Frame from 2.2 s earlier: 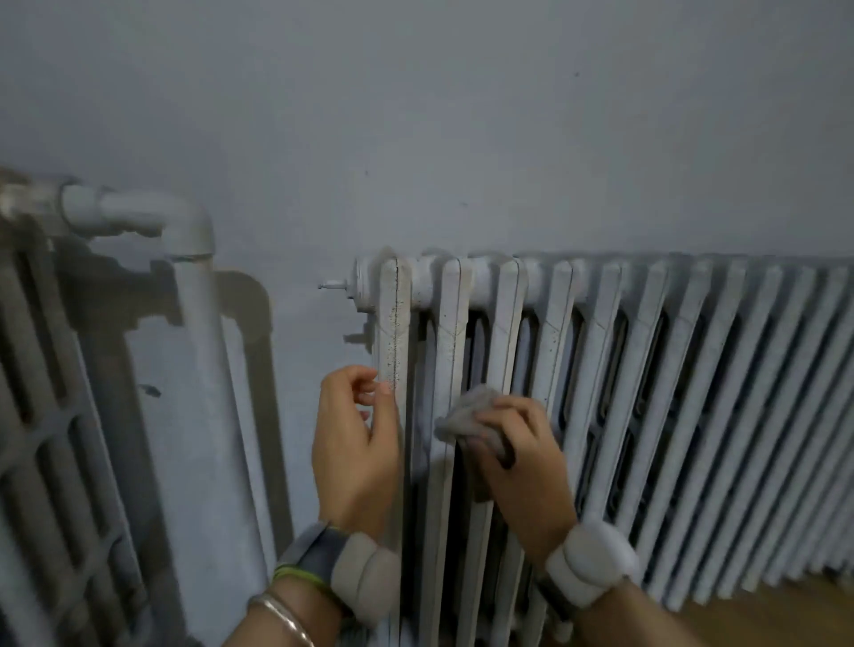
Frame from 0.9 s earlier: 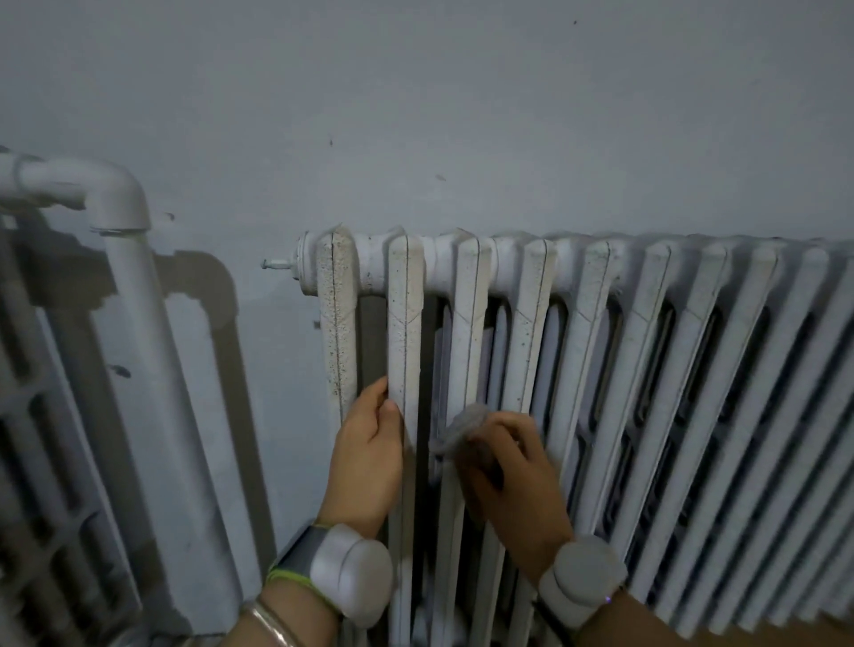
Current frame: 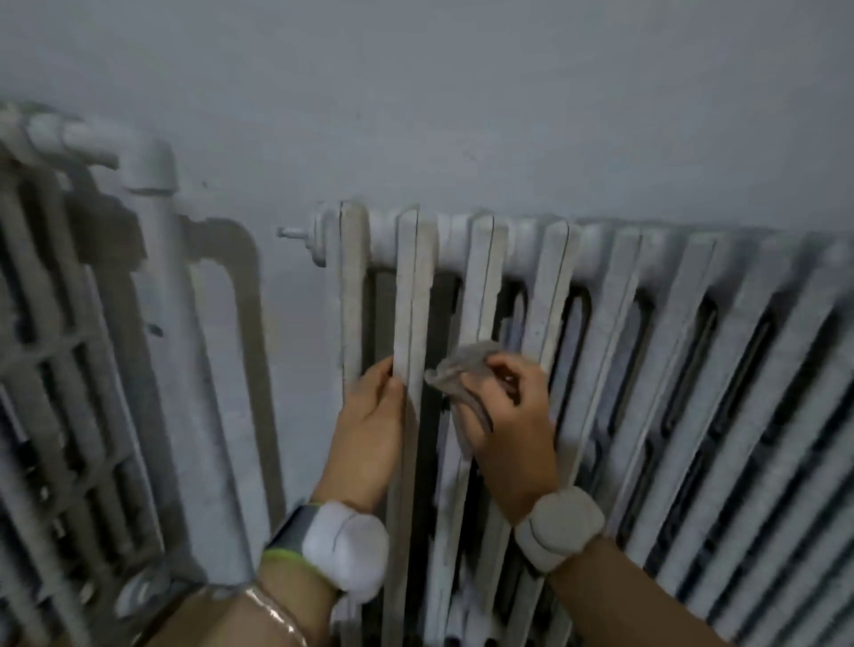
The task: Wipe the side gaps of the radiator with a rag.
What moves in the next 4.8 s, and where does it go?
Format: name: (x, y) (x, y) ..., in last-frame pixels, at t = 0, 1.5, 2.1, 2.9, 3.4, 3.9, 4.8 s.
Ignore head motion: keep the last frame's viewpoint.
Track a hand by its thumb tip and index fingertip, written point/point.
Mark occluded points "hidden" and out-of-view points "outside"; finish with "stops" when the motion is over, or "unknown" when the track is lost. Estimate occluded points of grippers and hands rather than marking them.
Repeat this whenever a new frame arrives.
gray rag: (466, 372) (528, 390) (533, 370) (527, 399) (585, 380) (606, 328) (604, 375)
left hand: (396, 372)/(398, 347) (459, 409)/(451, 370) (464, 404)/(453, 363) (464, 395)/(453, 360) (500, 395)/(491, 351) (524, 399)/(512, 362) (525, 388)/(516, 360)
right hand: (465, 389)/(470, 364) (521, 404)/(532, 385) (541, 382)/(546, 361) (518, 409)/(531, 387) (584, 399)/(593, 373) (604, 347)/(617, 318) (605, 391)/(615, 358)

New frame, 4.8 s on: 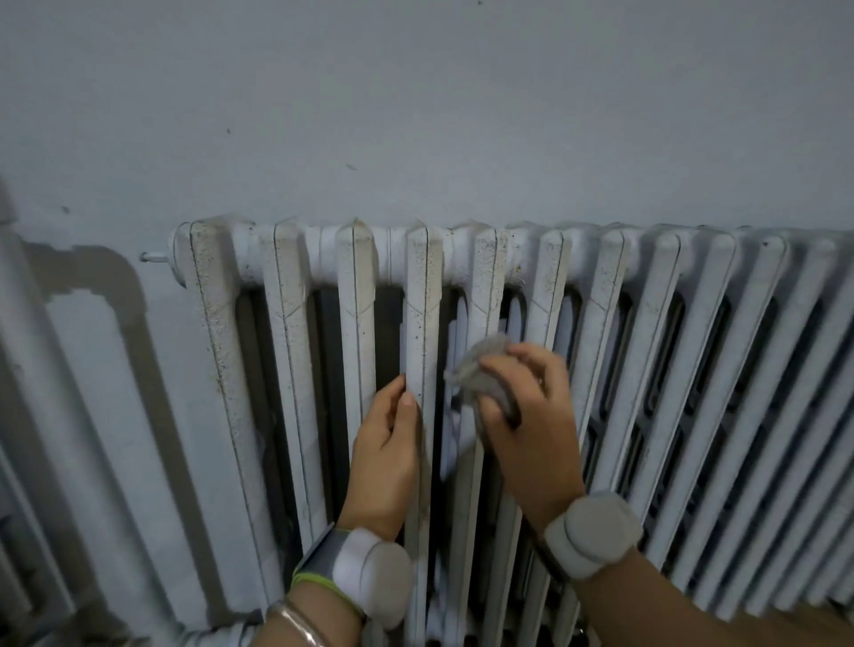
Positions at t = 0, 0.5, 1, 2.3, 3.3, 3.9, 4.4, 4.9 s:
gray rag: (479, 372) (476, 346) (471, 444) (525, 390) (539, 319) (520, 440) (611, 321) (601, 308)
left hand: (410, 393)/(406, 366) (415, 387)/(407, 367) (411, 385)/(403, 367) (477, 401)/(460, 370) (469, 383)/(475, 367) (470, 383)/(475, 362) (523, 386)/(520, 353) (542, 383)/(519, 351)
right hand: (483, 387)/(486, 355) (473, 367)/(478, 339) (474, 465)/(471, 449) (523, 407)/(524, 382) (542, 338)/(544, 310) (537, 453)/(532, 440) (617, 337)/(623, 310) (607, 328)/(613, 301)

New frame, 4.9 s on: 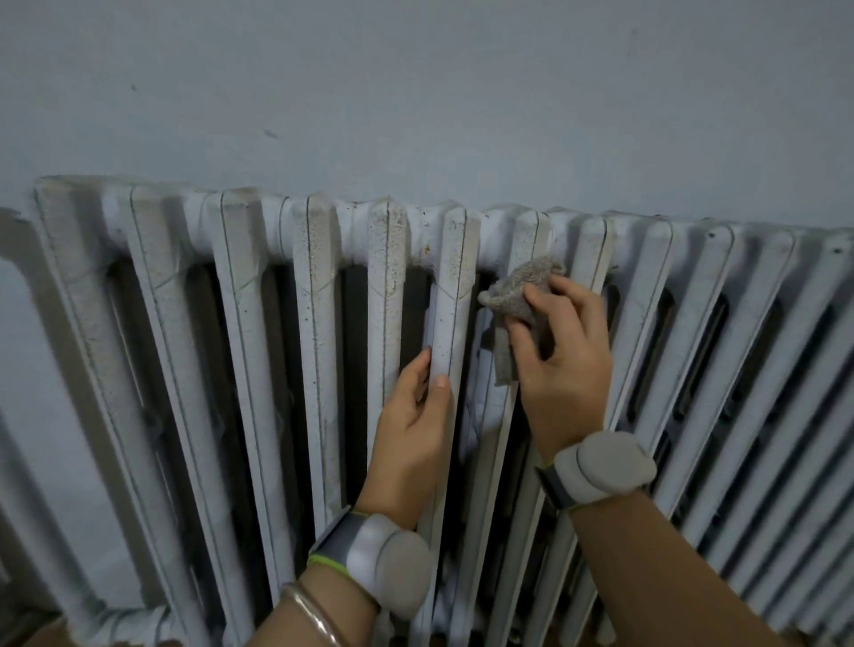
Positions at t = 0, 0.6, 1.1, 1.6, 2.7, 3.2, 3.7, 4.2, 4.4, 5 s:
gray rag: (518, 296) (499, 400) (529, 353) (510, 334) (618, 296) (574, 343) (550, 445) (604, 300) (577, 320) (551, 415)
left hand: (444, 375)/(431, 340) (438, 376)/(431, 343) (436, 374)/(432, 347) (437, 373)/(433, 349) (500, 389)/(491, 351) (506, 387)/(494, 358) (511, 382)/(494, 356) stops
right hand: (522, 319)/(531, 289) (494, 428)/(510, 397) (545, 363)/(546, 335) (514, 355)/(519, 329) (626, 308)/(637, 275) (579, 355)/(587, 329) (558, 461)/(549, 443) (611, 317)/(620, 286) (580, 339)/(585, 313) (557, 431)/(552, 418)

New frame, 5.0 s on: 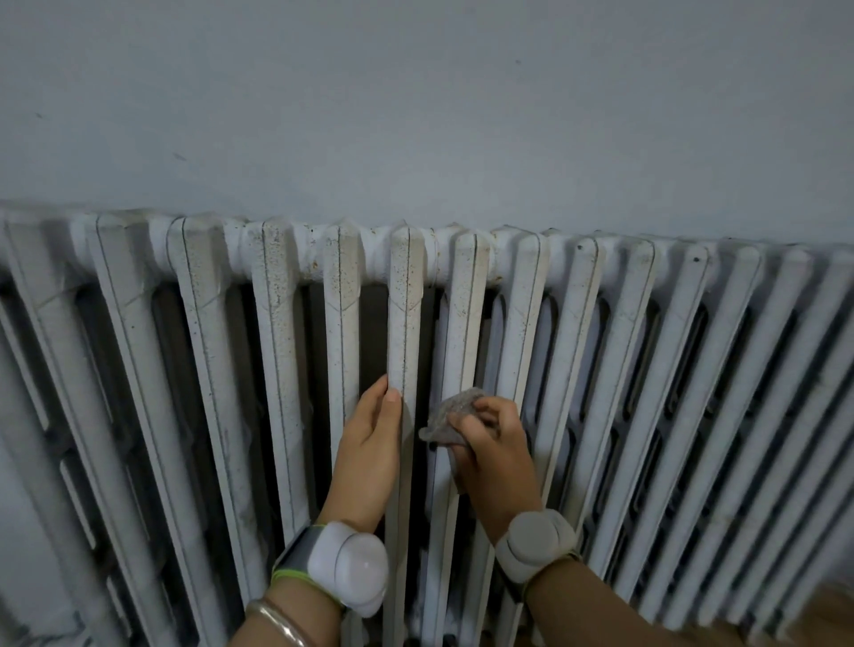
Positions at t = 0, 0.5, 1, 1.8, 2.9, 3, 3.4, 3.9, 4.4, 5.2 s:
gray rag: (452, 419) (485, 416) (522, 312) (510, 440) (504, 407) (505, 420) (526, 417) (590, 297) (557, 380) (611, 327)
left hand: (396, 387)/(388, 364) (393, 399)/(382, 364) (451, 395)/(440, 366) (457, 391)/(445, 369) (457, 392)/(443, 368) (459, 393)/(444, 369) (454, 390)/(439, 368) (519, 404)/(503, 367) (519, 397)/(497, 368) (515, 396)/(497, 368)
right hand: (457, 434)/(452, 422) (491, 430)/(488, 416) (527, 327)/(533, 303) (519, 458)/(511, 442) (510, 419)/(508, 397) (508, 432)/(508, 403) (536, 426)/(528, 414) (599, 315)/(605, 283) (561, 394)/(559, 371) (618, 337)/(624, 311)

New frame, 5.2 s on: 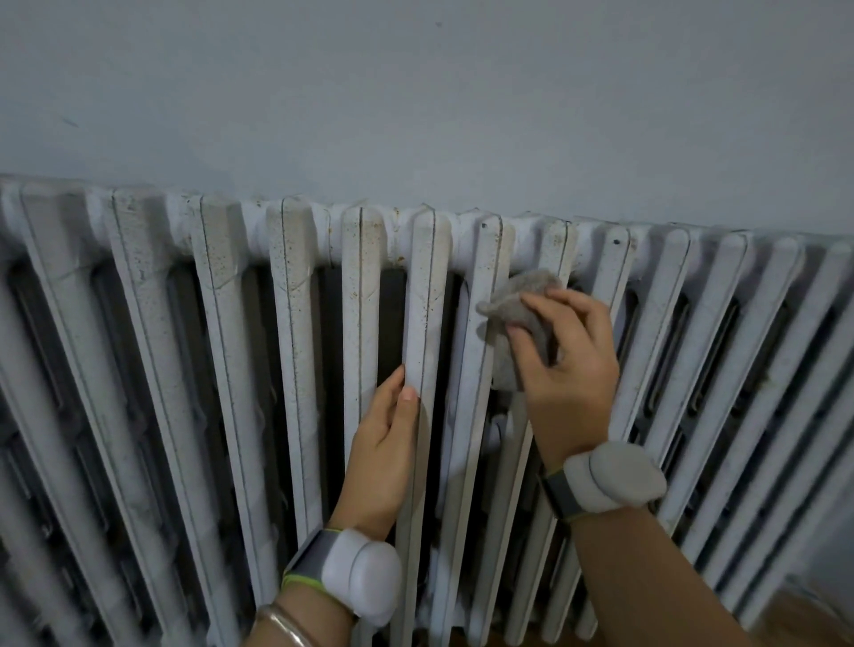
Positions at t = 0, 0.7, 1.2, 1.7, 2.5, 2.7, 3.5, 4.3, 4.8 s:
gray rag: (515, 313) (474, 390) (502, 388) (547, 309) (546, 416) (573, 357) (529, 367) (607, 346) (597, 329)
left hand: (410, 387)/(404, 356) (415, 386)/(405, 356) (418, 376)/(424, 361) (469, 391)/(458, 363) (471, 397)/(462, 369) (471, 394)/(466, 367) (477, 382)/(461, 362) (487, 391)/(471, 366) (525, 397)/(511, 363)
right hand: (522, 325)/(530, 296) (468, 400)/(479, 379) (513, 389)/(506, 375) (545, 319)/(557, 292) (544, 421)/(526, 417) (571, 362)/(585, 332) (529, 391)/(530, 354) (614, 360)/(615, 335) (603, 346)/(607, 323)

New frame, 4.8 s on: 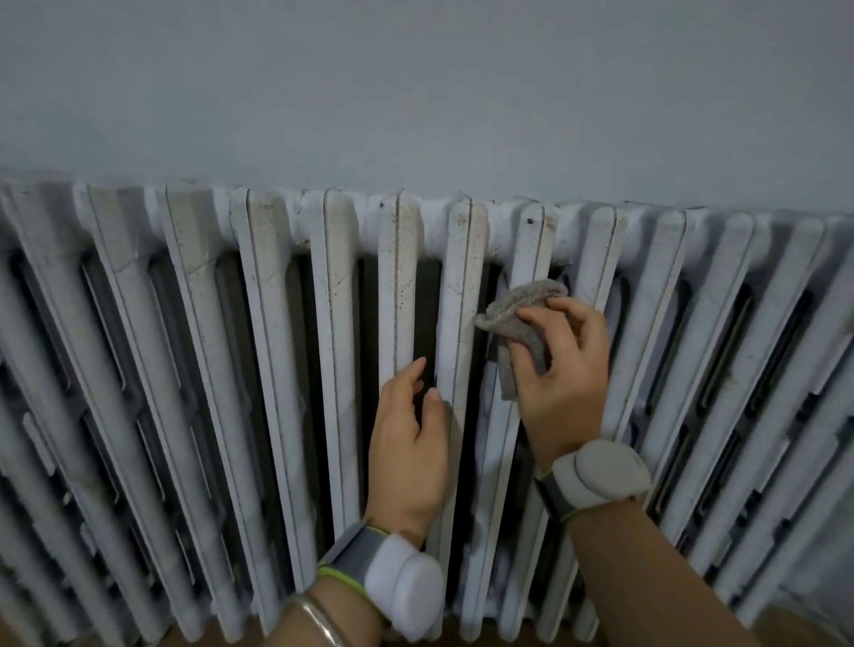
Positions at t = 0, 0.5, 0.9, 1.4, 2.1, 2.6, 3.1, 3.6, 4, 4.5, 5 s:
gray rag: (518, 317) (502, 413) (532, 379) (517, 325) (509, 446) (605, 306) (581, 340) (567, 431) (592, 362) (582, 316) (565, 389)
left hand: (434, 387)/(426, 352) (448, 384)/(438, 356) (446, 384)/(439, 357) (442, 381)/(439, 360) (452, 376)/(437, 346) (507, 388)/(498, 349) (510, 386)/(498, 358) (509, 383)/(498, 350) (502, 377)/(496, 352) (500, 375)/(493, 358) (506, 377)/(502, 356)
right hand: (523, 335)/(529, 311) (508, 433)/(508, 409) (540, 394)/(539, 370) (519, 342)/(529, 317) (514, 460)/(504, 442) (609, 317)/(620, 292) (569, 354)/(591, 328) (565, 451)/(560, 427) (601, 372)/(602, 350) (583, 333)/(593, 308) (561, 410)/(572, 381)

